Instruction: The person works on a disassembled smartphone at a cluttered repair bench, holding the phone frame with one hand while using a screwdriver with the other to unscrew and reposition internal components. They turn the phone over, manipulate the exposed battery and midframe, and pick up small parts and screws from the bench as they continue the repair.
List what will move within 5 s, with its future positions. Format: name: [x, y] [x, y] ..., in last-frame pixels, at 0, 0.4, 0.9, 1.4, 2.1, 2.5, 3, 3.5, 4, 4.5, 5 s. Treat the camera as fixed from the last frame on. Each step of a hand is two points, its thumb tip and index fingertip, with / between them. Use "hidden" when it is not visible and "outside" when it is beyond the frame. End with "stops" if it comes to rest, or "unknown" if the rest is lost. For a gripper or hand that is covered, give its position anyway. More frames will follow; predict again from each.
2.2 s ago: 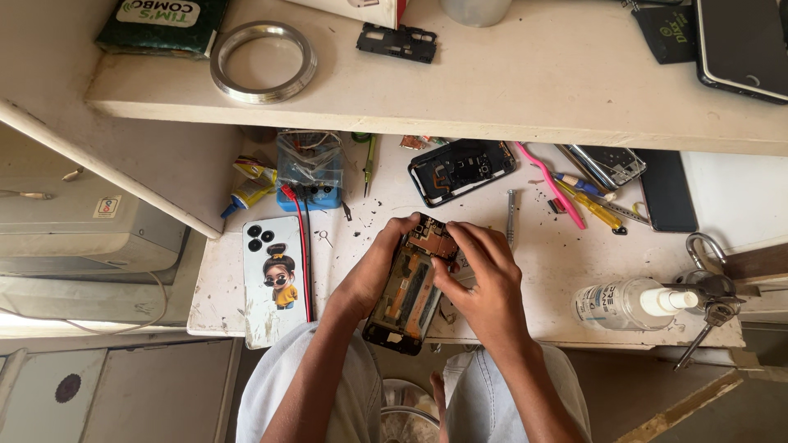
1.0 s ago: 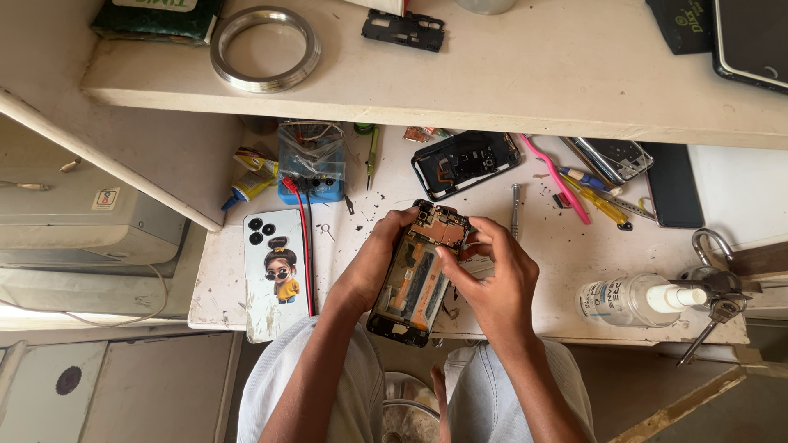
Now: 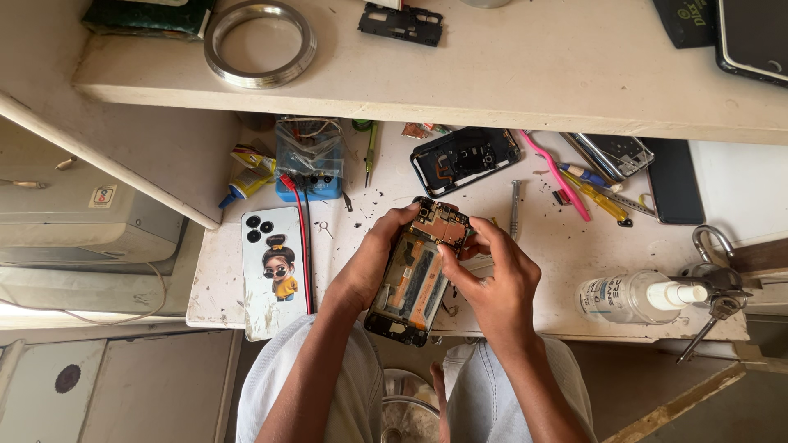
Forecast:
opened phone frame with orange flex cables: [414, 272] [413, 272] [414, 271] [415, 272] [413, 270] [408, 266] [391, 256] [394, 258] [405, 261] [423, 255] [433, 233]
small copper-shielded motherboard: [441, 224] [442, 224] [444, 218] [457, 211] [503, 199] [520, 203] [481, 209] [456, 214] [459, 214] [459, 214] hidden
left hand: [409, 207]/[442, 228] [409, 206]/[441, 227] [412, 205]/[447, 230] [415, 201]/[457, 233] [409, 212]/[452, 235] [405, 208]/[447, 231] [383, 200]/[411, 220] [390, 201]/[417, 215] [400, 203]/[407, 210] [412, 204]/[409, 193] [505, 404]/[501, 365]
right hand: [444, 250]/[472, 218] [444, 249]/[470, 218] [459, 239]/[461, 225] [480, 228]/[480, 220] [520, 218]/[510, 217] [535, 219]/[528, 221] [499, 221]/[499, 218] [474, 227]/[480, 221] [487, 229]/[485, 222] [469, 221]/[433, 216] [481, 207]/[439, 203]

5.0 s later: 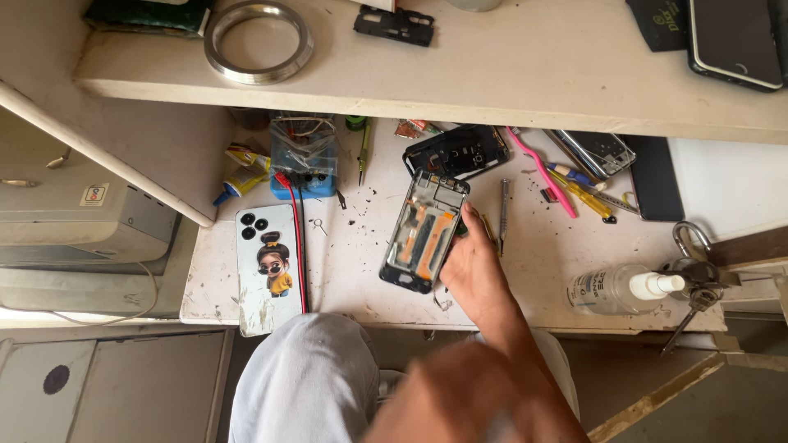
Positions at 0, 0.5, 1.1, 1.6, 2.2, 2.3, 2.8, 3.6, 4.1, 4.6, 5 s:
left hand: [495, 395]/[491, 357] [491, 388]/[488, 359] [477, 363]/[478, 340] [458, 333]/[463, 313] [403, 253]/[394, 229] [395, 228]/[380, 205] [412, 203]/[427, 208] [405, 206]/[423, 213] [401, 201]/[419, 206] [401, 199]/[420, 208] [399, 206]/[417, 211]
right hand: [471, 205]/[431, 203] [474, 204]/[440, 197] [485, 205]/[454, 196] [490, 205]/[460, 199] [490, 205]/[455, 198] [490, 205]/[455, 200] [476, 214]/[448, 211] [465, 218]/[457, 202] [459, 214]/[459, 200] [463, 212]/[454, 196] [467, 213]/[461, 197]

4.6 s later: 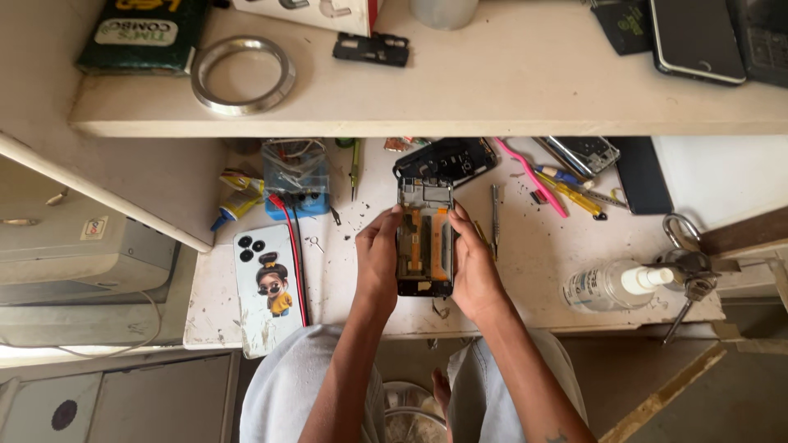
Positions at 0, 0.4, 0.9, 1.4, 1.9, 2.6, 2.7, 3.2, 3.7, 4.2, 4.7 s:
opened phone frame with orange flex cables: [425, 237] [425, 239] [429, 237] [434, 233] [433, 234] [421, 222] [421, 222] [423, 226] [422, 226] [410, 217] [386, 207]
left hand: [395, 210]/[414, 217] [393, 217]/[412, 220] [402, 217]/[419, 211] [411, 215]/[427, 209] [399, 207]/[424, 214] [387, 203]/[412, 205] [389, 202]/[415, 206] [396, 203]/[419, 209] [391, 202]/[415, 208] [372, 199]/[397, 200] [347, 188]/[396, 175]
right hand: [456, 218]/[447, 203] [460, 219]/[454, 204] [449, 235]/[450, 197] [450, 230]/[472, 205] [461, 224]/[467, 214] [462, 219]/[459, 220] [463, 219]/[459, 219] [455, 222]/[457, 221] [450, 226]/[451, 221] [444, 228]/[438, 211] [525, 218]/[516, 209]

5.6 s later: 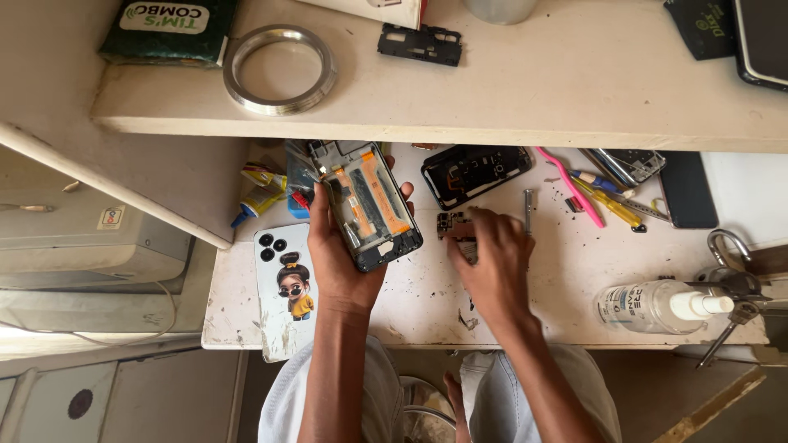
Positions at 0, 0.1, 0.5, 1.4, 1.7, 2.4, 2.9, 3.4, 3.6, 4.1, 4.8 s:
opened phone frame with orange flex cables: [368, 204] [371, 204] [376, 204] [432, 215] [426, 227] stops
silver precision screwdriver: [528, 215] [528, 215] [528, 215] [527, 216] [516, 262] [486, 265] [479, 272] [474, 286] [466, 287] [465, 286] [472, 287]
left hand: [316, 184]/[364, 156] [320, 184]/[368, 156] [327, 183]/[375, 159] [436, 230]/[430, 179] [443, 227]/[428, 198] [443, 231]/[438, 222] [441, 231]/[438, 221] [426, 226]/[429, 223] [418, 222]/[417, 224] [421, 223]/[426, 224] [424, 220]/[427, 233]
right hand: [453, 239]/[474, 213] [449, 243]/[471, 213] [453, 239]/[475, 215] [524, 226]/[548, 180] [501, 270]/[546, 222] [478, 272]/[510, 237] [474, 275]/[497, 245] [482, 274]/[496, 279] [478, 283]/[487, 282] [475, 291]/[482, 285] [462, 291]/[471, 264]

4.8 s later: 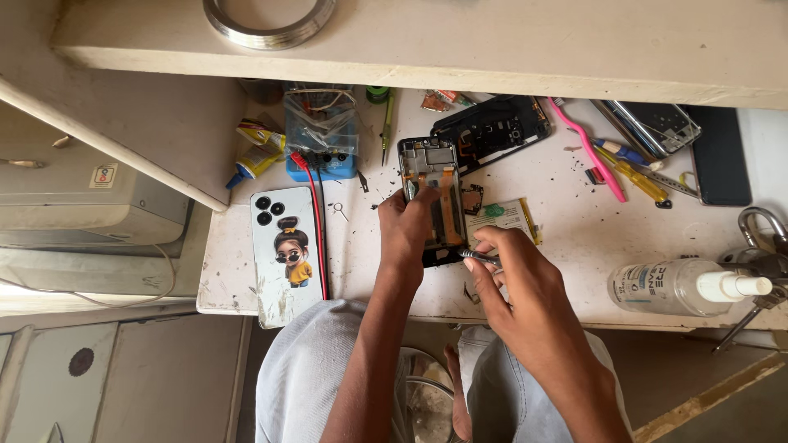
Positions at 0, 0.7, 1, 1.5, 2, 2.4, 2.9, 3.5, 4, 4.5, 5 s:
silver precision screwdriver: [483, 257] [482, 255] [474, 255] [476, 260] [473, 258] [479, 255] [479, 258] [471, 256] [479, 260] [474, 249] [466, 259]
left hand: [432, 190]/[435, 204] [429, 187]/[434, 203] [428, 189]/[435, 202] [428, 191]/[435, 202] [429, 190]/[436, 202] [429, 192]/[436, 203] [430, 191]/[437, 202] [429, 190]/[437, 203] [428, 192]/[436, 202] [423, 184]/[431, 189] [422, 175]/[433, 172]
right hand: [469, 264]/[481, 236] [477, 255]/[491, 253] [472, 261]/[479, 250] [483, 252]/[488, 259] [476, 263]/[483, 260] [482, 255]/[495, 244] [485, 259]/[497, 256] [480, 265]/[482, 249] [474, 270]/[488, 254] [479, 243]/[492, 235] [473, 261]/[481, 260]

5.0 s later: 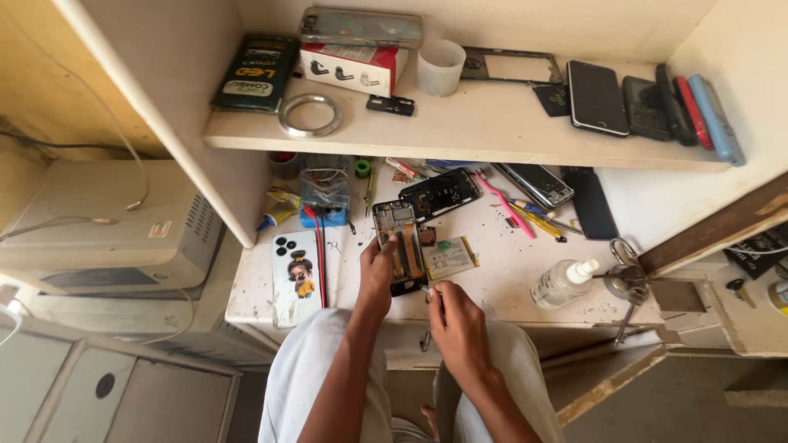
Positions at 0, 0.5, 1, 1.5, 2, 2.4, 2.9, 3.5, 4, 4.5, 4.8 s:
left hand: [393, 232]/[402, 231] [387, 230]/[393, 231] [388, 231]/[394, 232] [386, 236]/[392, 234] [384, 241]/[395, 250] [383, 245]/[393, 256] [391, 242]/[400, 251] [392, 242]/[403, 250] [393, 245]/[406, 256] [392, 244]/[404, 251] [393, 242]/[404, 249]

